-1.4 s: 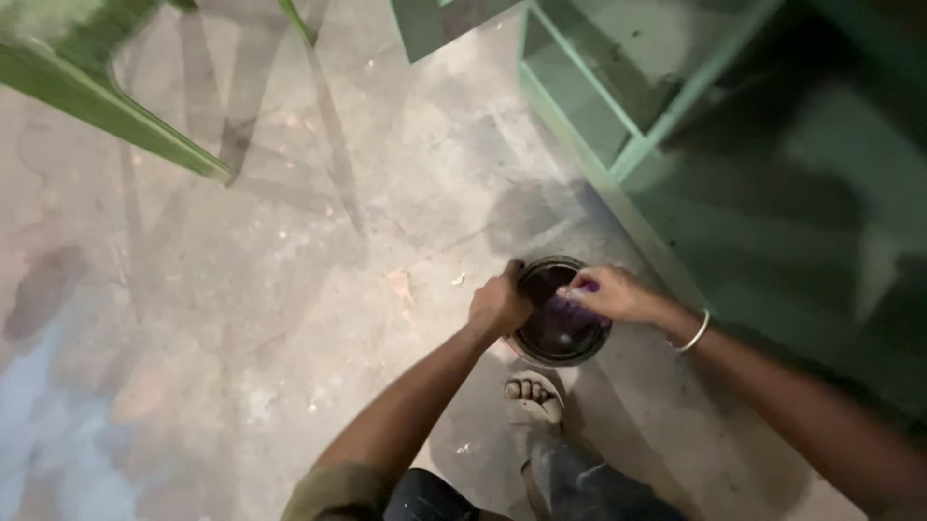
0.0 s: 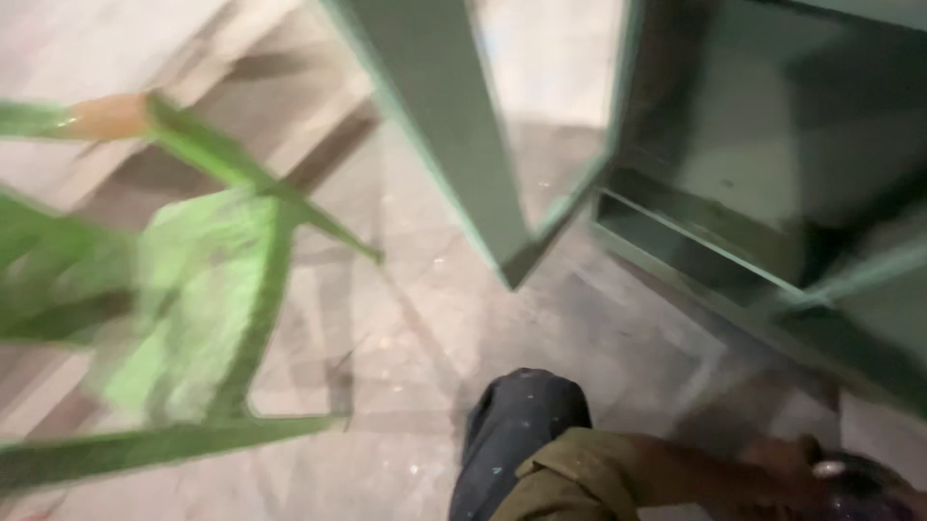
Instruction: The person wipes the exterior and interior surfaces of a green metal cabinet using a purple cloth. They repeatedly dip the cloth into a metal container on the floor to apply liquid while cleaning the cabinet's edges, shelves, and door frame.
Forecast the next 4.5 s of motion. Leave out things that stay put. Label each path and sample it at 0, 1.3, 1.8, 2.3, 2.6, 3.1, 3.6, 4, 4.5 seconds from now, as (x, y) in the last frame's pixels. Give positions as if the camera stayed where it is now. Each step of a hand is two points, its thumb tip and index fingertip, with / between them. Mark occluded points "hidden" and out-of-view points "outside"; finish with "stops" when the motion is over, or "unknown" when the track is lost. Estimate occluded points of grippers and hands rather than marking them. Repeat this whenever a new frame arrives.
purple cloth: hidden outside outside (887, 281) (822, 305) (774, 317) (778, 308) (781, 302) (769, 310)
round metal can: (866, 492) outside stops
left hand: (831, 485)/(813, 446) (831, 336)/(846, 353) (768, 292)/(770, 314) (758, 277)/(761, 306) (713, 300)/(729, 328) (703, 306)/(721, 331) (695, 307)/(710, 329) (686, 313)/(701, 334) (691, 317)/(702, 337)

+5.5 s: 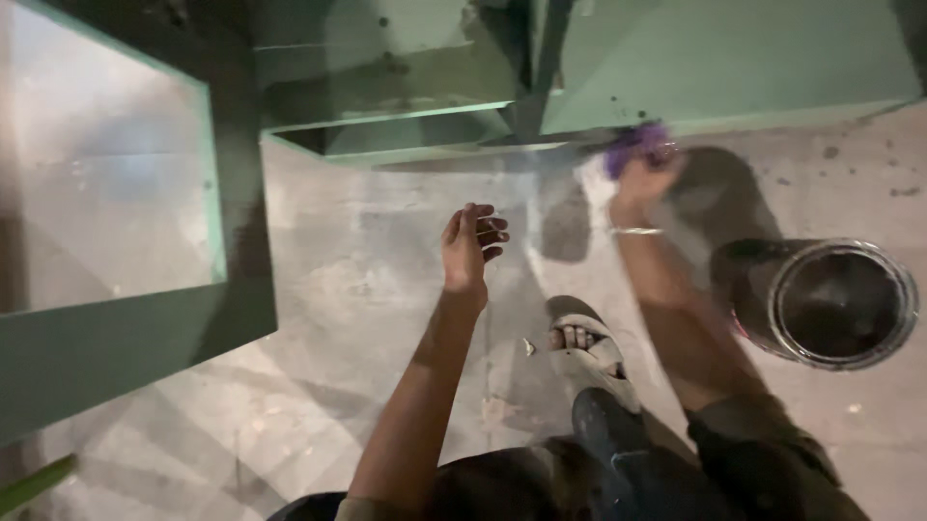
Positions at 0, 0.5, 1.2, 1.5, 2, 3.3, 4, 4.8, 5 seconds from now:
purple cloth: (634, 148) (593, 147) (761, 128) (853, 122) (866, 131) (767, 131) (682, 141) (863, 294) (877, 316)
left hand: (469, 208)/(490, 214) (539, 173)/(555, 182) (596, 156)/(599, 166) (633, 160)/(639, 170) (678, 155)/(686, 165) (613, 164)/(624, 175) (512, 195)/(525, 199) (620, 216)/(629, 219) (663, 234)/(669, 238)
right hand: (630, 142)/(656, 136) (626, 137)/(621, 131) (779, 118)/(775, 116) (886, 112)/(889, 108) (920, 104)/(914, 105) (809, 106)/(793, 100) (740, 124)/(716, 106) (861, 323)/(869, 278) (821, 285)/(827, 284)

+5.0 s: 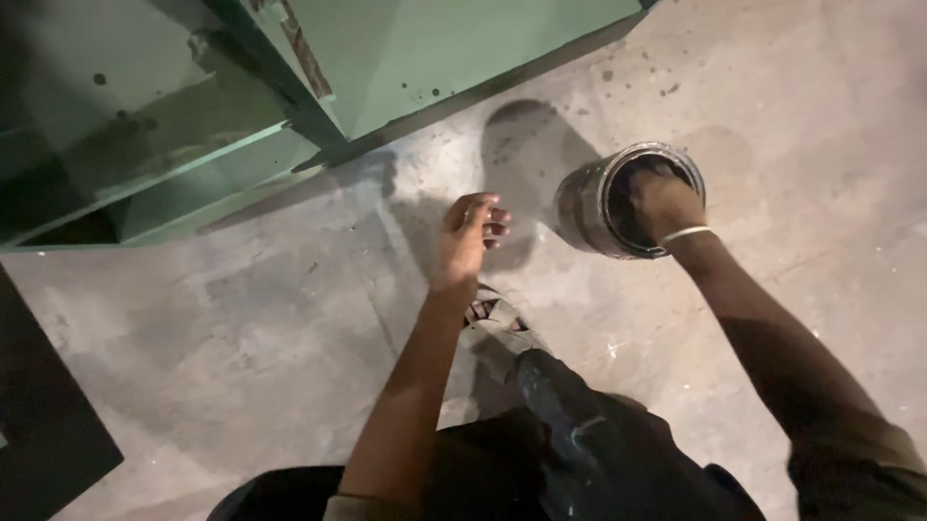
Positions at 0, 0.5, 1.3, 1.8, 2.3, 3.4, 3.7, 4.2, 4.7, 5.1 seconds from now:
purple cloth: (670, 205) (709, 233) (247, 180) (255, 178) (124, 240) (78, 269) (111, 261) (110, 263) (105, 257) (144, 264)
left hand: (487, 202)/(495, 203) (446, 207)/(458, 207) (261, 311)/(276, 298) (239, 328)/(252, 313) (203, 354)/(218, 341) (199, 345)/(213, 329) (203, 344)/(217, 329) (214, 339)/(228, 325) (232, 336)/(243, 325) (233, 338)/(242, 328)
right hand: (632, 194)/(636, 191) (730, 224)/(708, 212) (237, 194)/(250, 164) (238, 191)/(258, 156) (106, 250)/(104, 216) (64, 264)/(71, 246) (77, 252)/(102, 231) (81, 260)/(101, 239) (85, 263)/(109, 240) (132, 264)/(147, 250)

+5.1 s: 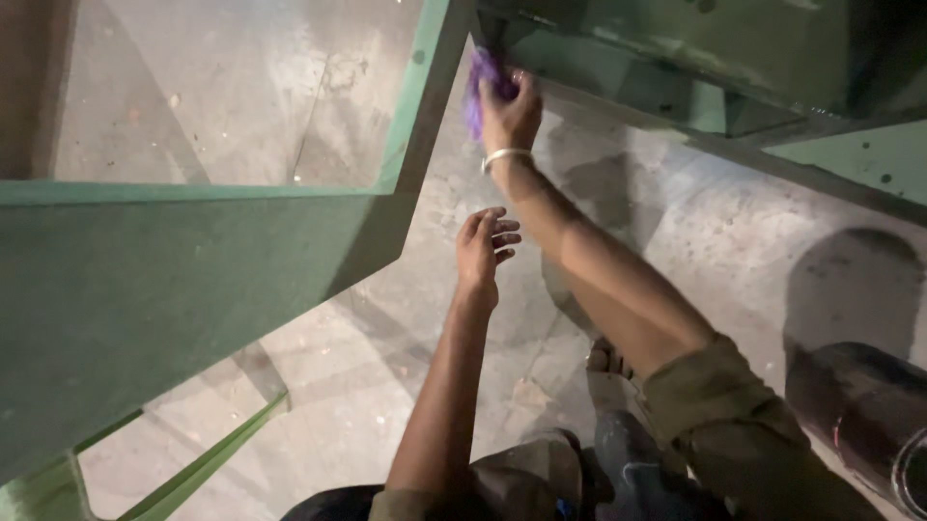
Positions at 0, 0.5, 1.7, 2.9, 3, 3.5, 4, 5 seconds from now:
purple cloth: (487, 90) (494, 90) (675, 144) (545, 83) (579, 98) (501, 76) (599, 107) (557, 93)
left hand: (493, 215)/(502, 211) (502, 211)/(512, 209) (510, 223)/(517, 221) (528, 222)/(543, 218) (524, 222)/(535, 217) (521, 222)/(532, 220) (535, 224)/(546, 222) (560, 235)/(573, 233)
right hand: (482, 82)/(498, 80) (492, 88)/(509, 74) (669, 139)/(719, 134) (545, 133)/(540, 111) (591, 147)/(581, 120) (516, 124)/(503, 97) (612, 151)/(602, 135) (579, 144)/(569, 125)

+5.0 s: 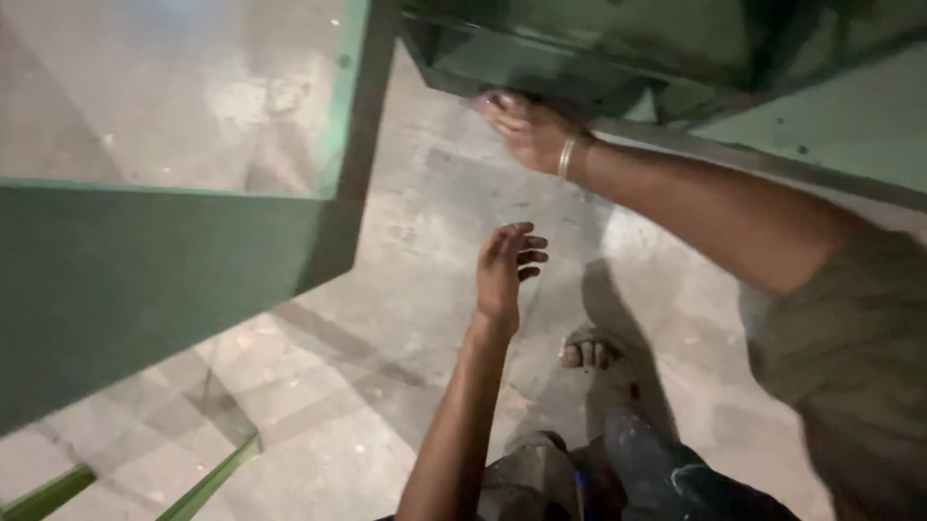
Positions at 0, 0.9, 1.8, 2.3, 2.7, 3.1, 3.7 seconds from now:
purple cloth: (500, 98) (465, 47) (681, 97) (775, 96) (737, 123) outside outside
left hand: (517, 232)/(530, 229) (543, 229)/(556, 226) (598, 229)/(611, 226) (612, 223)/(626, 222) (599, 227)/(613, 224) (674, 234)/(689, 233) (686, 233)/(701, 233)
right hand: (526, 145)/(515, 128) (470, 128)/(444, 93) (673, 167)/(661, 122) (762, 161)/(761, 133) (733, 157)/(734, 130) outside outside

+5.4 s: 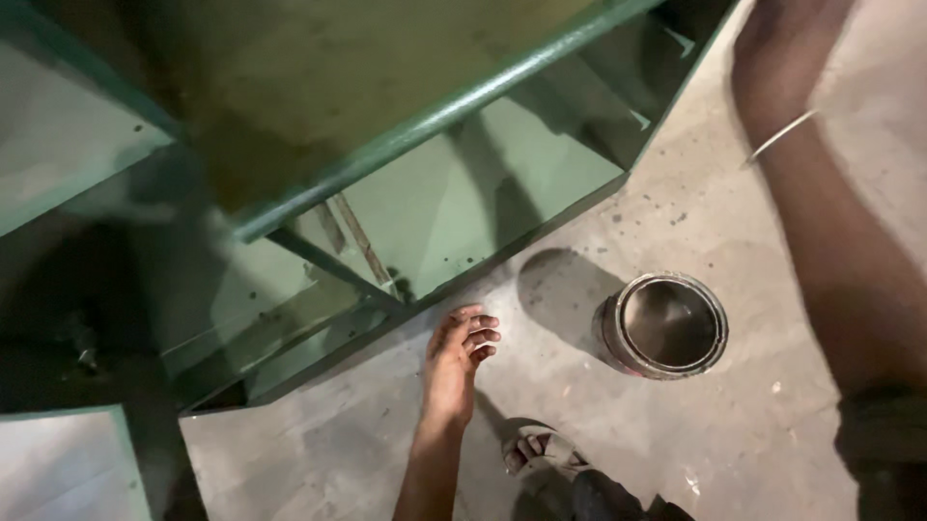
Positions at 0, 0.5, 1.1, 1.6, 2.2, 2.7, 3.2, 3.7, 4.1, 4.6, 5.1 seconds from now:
purple cloth: hidden (679, 110) (457, 292) (622, 199) (626, 241) (658, 286) (564, 103) outside outside hidden hidden
round metal can: (665, 326) (665, 326) (665, 326) (665, 326) (647, 334) (622, 325) hidden outside outside outside outside
left hand: (462, 320)/(475, 311) (479, 327)/(492, 324) (443, 347)/(452, 341) (502, 344)/(513, 343) (643, 324)/(607, 298) (576, 339)/(537, 324) unknown

